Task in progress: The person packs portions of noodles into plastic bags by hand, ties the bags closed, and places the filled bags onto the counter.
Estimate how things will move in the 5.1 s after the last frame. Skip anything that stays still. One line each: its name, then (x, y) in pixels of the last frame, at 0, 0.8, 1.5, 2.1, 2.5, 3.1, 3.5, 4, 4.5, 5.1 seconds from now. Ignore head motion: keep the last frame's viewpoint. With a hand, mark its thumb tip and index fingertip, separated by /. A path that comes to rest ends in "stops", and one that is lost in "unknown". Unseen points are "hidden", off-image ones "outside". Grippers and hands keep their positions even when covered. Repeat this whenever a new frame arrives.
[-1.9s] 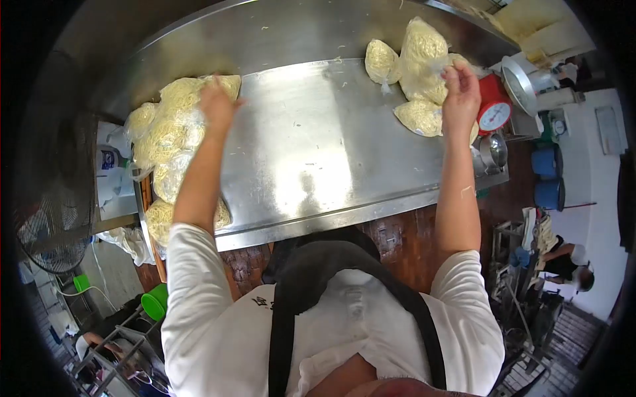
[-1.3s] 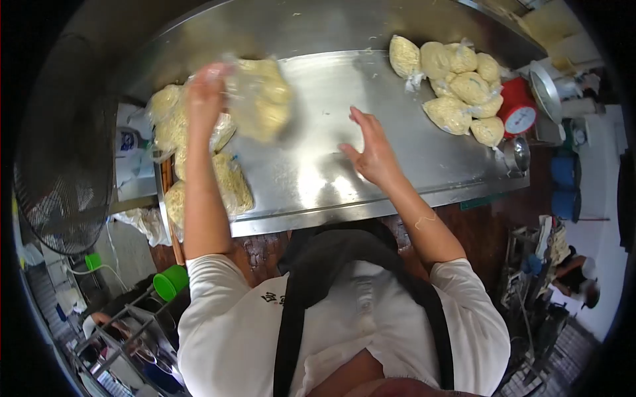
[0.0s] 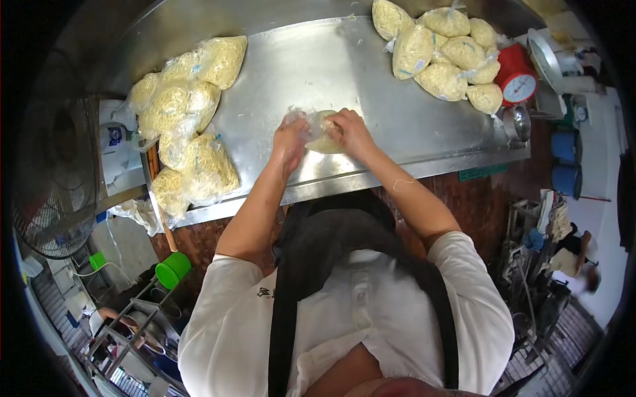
clear bag of yellow noodles: (324, 133) (318, 136) (321, 138) (335, 114) (322, 120) (328, 126) (327, 130) (328, 126) (432, 38) (426, 16)
left hand: (304, 121)/(307, 116) (311, 131)/(312, 119) (291, 138)/(295, 134) (328, 117)/(347, 120) (329, 140)/(332, 144) (304, 127)/(308, 119) (303, 124)/(298, 110) (322, 135)/(325, 126) (424, 27)/(432, 9) (182, 181)/(186, 178)
right hand: (329, 135)/(329, 124) (299, 129)/(303, 115) (321, 110)/(318, 114) (344, 137)/(341, 129) (341, 146)/(337, 150) (315, 119)/(315, 102) (315, 123)/(313, 111) (327, 130)/(327, 126) (432, 12)/(434, 8) (326, 143)/(322, 133)

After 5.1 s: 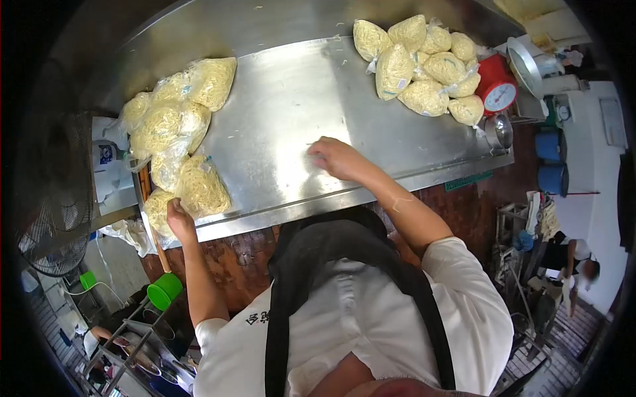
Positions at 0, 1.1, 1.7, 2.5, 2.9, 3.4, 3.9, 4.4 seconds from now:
clear bag of yellow noodles: (202, 187) (306, 146) (355, 118) (318, 144) (313, 164) (310, 165) (312, 171) (333, 160)
left hand: (176, 202)/(180, 199) (302, 130)/(307, 129) (293, 98)/(308, 118) (327, 159)/(332, 167) (306, 160)/(311, 153) (299, 152)/(301, 143) (315, 168)/(317, 160) (340, 147)/(341, 141)
right hand: (316, 164)/(312, 154) (305, 170)/(318, 139) (324, 125)/(323, 115) (338, 171)/(334, 173) (322, 142)/(323, 143) (312, 148)/(313, 134) (322, 161)/(323, 154) (349, 143)/(347, 146)

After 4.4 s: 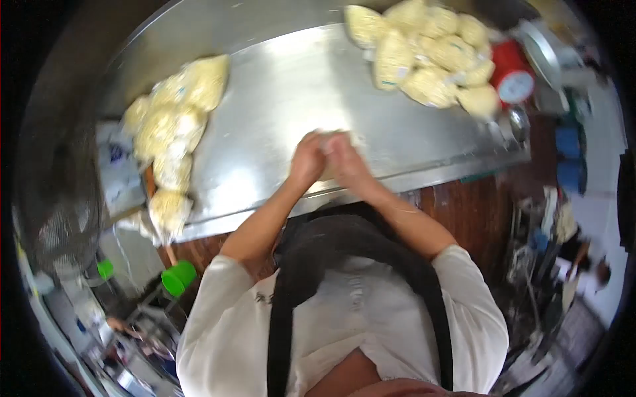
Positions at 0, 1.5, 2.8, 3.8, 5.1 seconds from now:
clear bag of yellow noodles: (327, 157) (405, 76) stops
clear bag of yellow noodles: (172, 170) (279, 170) (293, 162) (317, 125) (299, 138)
left hand: (325, 148)/(327, 141) (263, 182)/(250, 160) (296, 164)/(288, 141) (225, 100)/(256, 96) (294, 157)/(298, 150)
right hand: (330, 146)/(329, 148) (239, 172)/(237, 154) (279, 159)/(278, 146) (276, 138)/(279, 124) (301, 149)/(298, 133)

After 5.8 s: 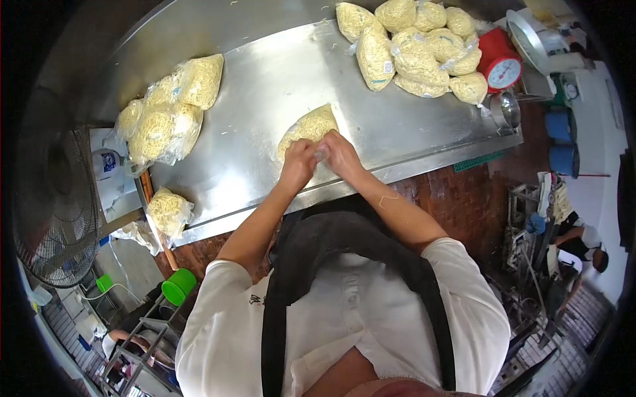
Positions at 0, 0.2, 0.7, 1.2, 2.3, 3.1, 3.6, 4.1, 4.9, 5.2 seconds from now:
clear bag of yellow noodles: (307, 133) (337, 132) (390, 36) stops
clear bag of yellow noodles: (168, 212) (168, 212) (160, 215) (186, 178) (298, 134) (294, 151) (274, 116) (287, 131) (298, 133) (297, 130)
left hand: (315, 156)/(320, 143) (344, 101)/(350, 95) (195, 200)/(161, 196) (174, 191)/(169, 184) (287, 149)/(279, 129) (262, 149)/(280, 148) (292, 127)/(305, 131) (286, 137)/(292, 129) (298, 128)/(304, 122) (320, 100)/(315, 89)
right hand: (321, 148)/(323, 145) (352, 97)/(351, 89) (367, 69)/(366, 56) (256, 189)/(235, 152) (274, 145)/(265, 138) (293, 131)/(289, 135) (324, 145)/(319, 146) (292, 119)/(289, 113) (308, 130)/(305, 123) (332, 74)/(334, 76)

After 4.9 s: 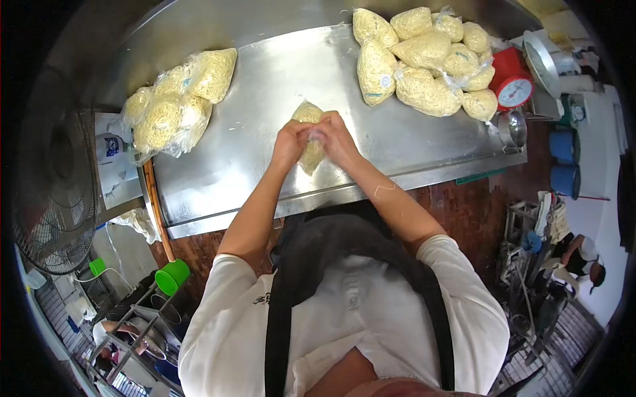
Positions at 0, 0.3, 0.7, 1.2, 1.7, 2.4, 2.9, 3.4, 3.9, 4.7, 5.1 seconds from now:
clear bag of yellow noodles: (309, 138) (326, 134) outside (371, 39) stops
clear bag of yellow noodles: (158, 123) (158, 123) (155, 125) (178, 145) (266, 174) (280, 155) (294, 144) (303, 104) (289, 122) (292, 140) (302, 137)
left hand: (308, 131)/(315, 126) (333, 107)/(330, 96) (176, 131)/(160, 141) (167, 114)/(176, 118) (266, 127)/(267, 130) (276, 143)/(263, 120) (286, 109)/(290, 108) (209, 111)/(236, 101) (306, 134)/(315, 141) (273, 139)/(268, 126) (291, 136)/(295, 130)
right hand: (318, 135)/(316, 128) (348, 82)/(350, 84) (405, 13)/(412, 9) (242, 152)/(240, 99) (271, 154)/(275, 149) (284, 137)/(280, 127) (289, 150)/(301, 128) (268, 126)/(258, 109) (323, 145)/(318, 147) (285, 134)/(281, 121) (304, 135)/(300, 131)

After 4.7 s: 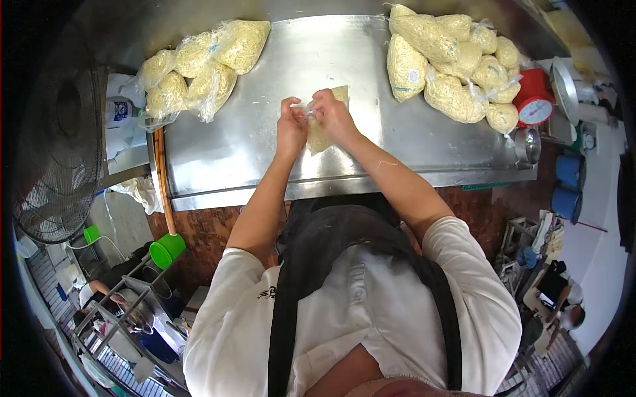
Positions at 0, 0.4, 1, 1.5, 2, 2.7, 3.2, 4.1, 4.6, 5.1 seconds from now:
clear bag of yellow noodles: (326, 121) (332, 120) (486, 6) (471, 149) stops
clear bag of yellow noodles: (212, 89) (212, 89) (212, 89) (239, 107) (319, 150) (343, 156) (345, 152) (348, 111) (337, 121) (344, 124)
left hand: (303, 118)/(300, 104) (323, 118)/(328, 112) (266, 61)/(236, 49) (241, 63)/(248, 65) (321, 141)/(322, 127) (338, 140)/(343, 121) (326, 119)/(336, 119) (345, 131)/(344, 133) (327, 127)/(334, 120) (328, 124)/(333, 116)
right hand: (317, 114)/(316, 101) (337, 118)/(334, 114) (522, 16)/(520, 19) (298, 123)/(307, 72) (305, 152)/(299, 120) (336, 143)/(325, 128) (343, 145)/(346, 130) (353, 127)/(350, 131) (339, 122)/(340, 108) (339, 129)/(336, 125)

